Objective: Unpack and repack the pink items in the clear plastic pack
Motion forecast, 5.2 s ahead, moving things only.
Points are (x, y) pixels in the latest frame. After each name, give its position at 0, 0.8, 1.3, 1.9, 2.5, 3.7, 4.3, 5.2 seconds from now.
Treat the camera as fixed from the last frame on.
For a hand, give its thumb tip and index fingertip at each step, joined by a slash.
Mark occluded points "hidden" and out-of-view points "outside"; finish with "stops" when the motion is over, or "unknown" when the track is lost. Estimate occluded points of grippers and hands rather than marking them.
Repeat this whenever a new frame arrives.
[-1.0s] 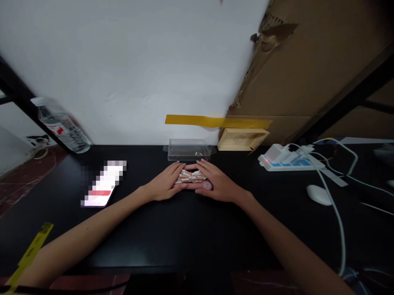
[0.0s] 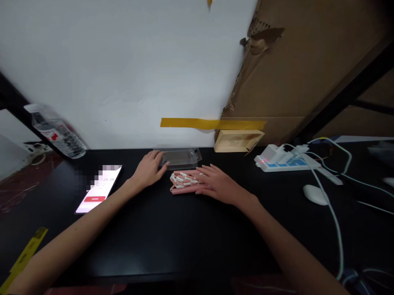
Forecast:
pink jump rope bundle: (188, 182) (200, 181) (205, 178) (203, 171) (193, 173) (186, 173) (186, 174) (185, 179)
clear plastic box: (176, 159) (164, 166) (170, 173) (174, 174) (174, 173) (174, 173) (175, 174) (176, 177)
left hand: (168, 163)/(167, 154) (163, 174)/(163, 149) (168, 188)/(171, 158) (178, 189)/(176, 160) (178, 188)/(177, 159) (176, 185)/(177, 160) (177, 187)/(177, 161) (179, 191)/(181, 164)
right hand: (197, 192)/(191, 175) (202, 193)/(196, 171) (209, 190)/(204, 163) (205, 177)/(204, 161) (204, 168)/(200, 157) (206, 184)/(204, 161) (200, 189)/(197, 165) (200, 190)/(195, 168)

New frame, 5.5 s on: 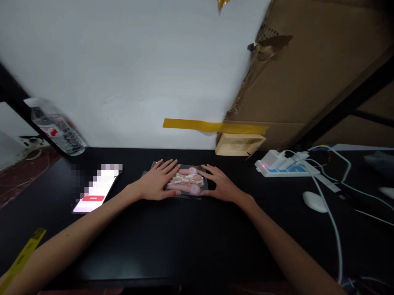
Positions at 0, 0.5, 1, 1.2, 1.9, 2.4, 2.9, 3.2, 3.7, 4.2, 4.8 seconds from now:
pink jump rope bundle: (185, 181) (183, 182) (182, 176) (181, 174) stops
right hand: (199, 195)/(195, 170) (195, 194)/(192, 171) (201, 182)/(198, 168) (205, 174)/(204, 163) (211, 168)/(204, 161) (199, 182)/(194, 168) (202, 177)/(200, 165) (202, 176)/(199, 173) (201, 175)/(197, 164) (195, 184)/(193, 171) (192, 189)/(194, 170)

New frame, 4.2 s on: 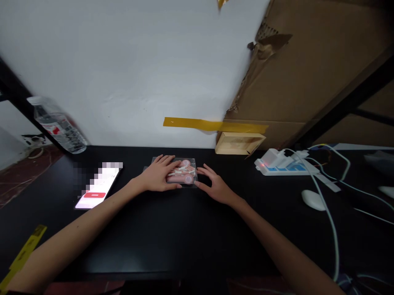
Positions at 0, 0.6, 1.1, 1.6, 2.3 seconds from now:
pink jump rope bundle: (180, 172) (179, 171) (179, 171) (183, 173) (187, 174)
clear plastic box: (174, 172) (174, 172) (174, 171) (180, 173) (189, 175)
right hand: (195, 182)/(193, 169) (192, 187)/(194, 168) (193, 186)/(194, 168) (201, 175)/(198, 164) (204, 178)/(200, 165)

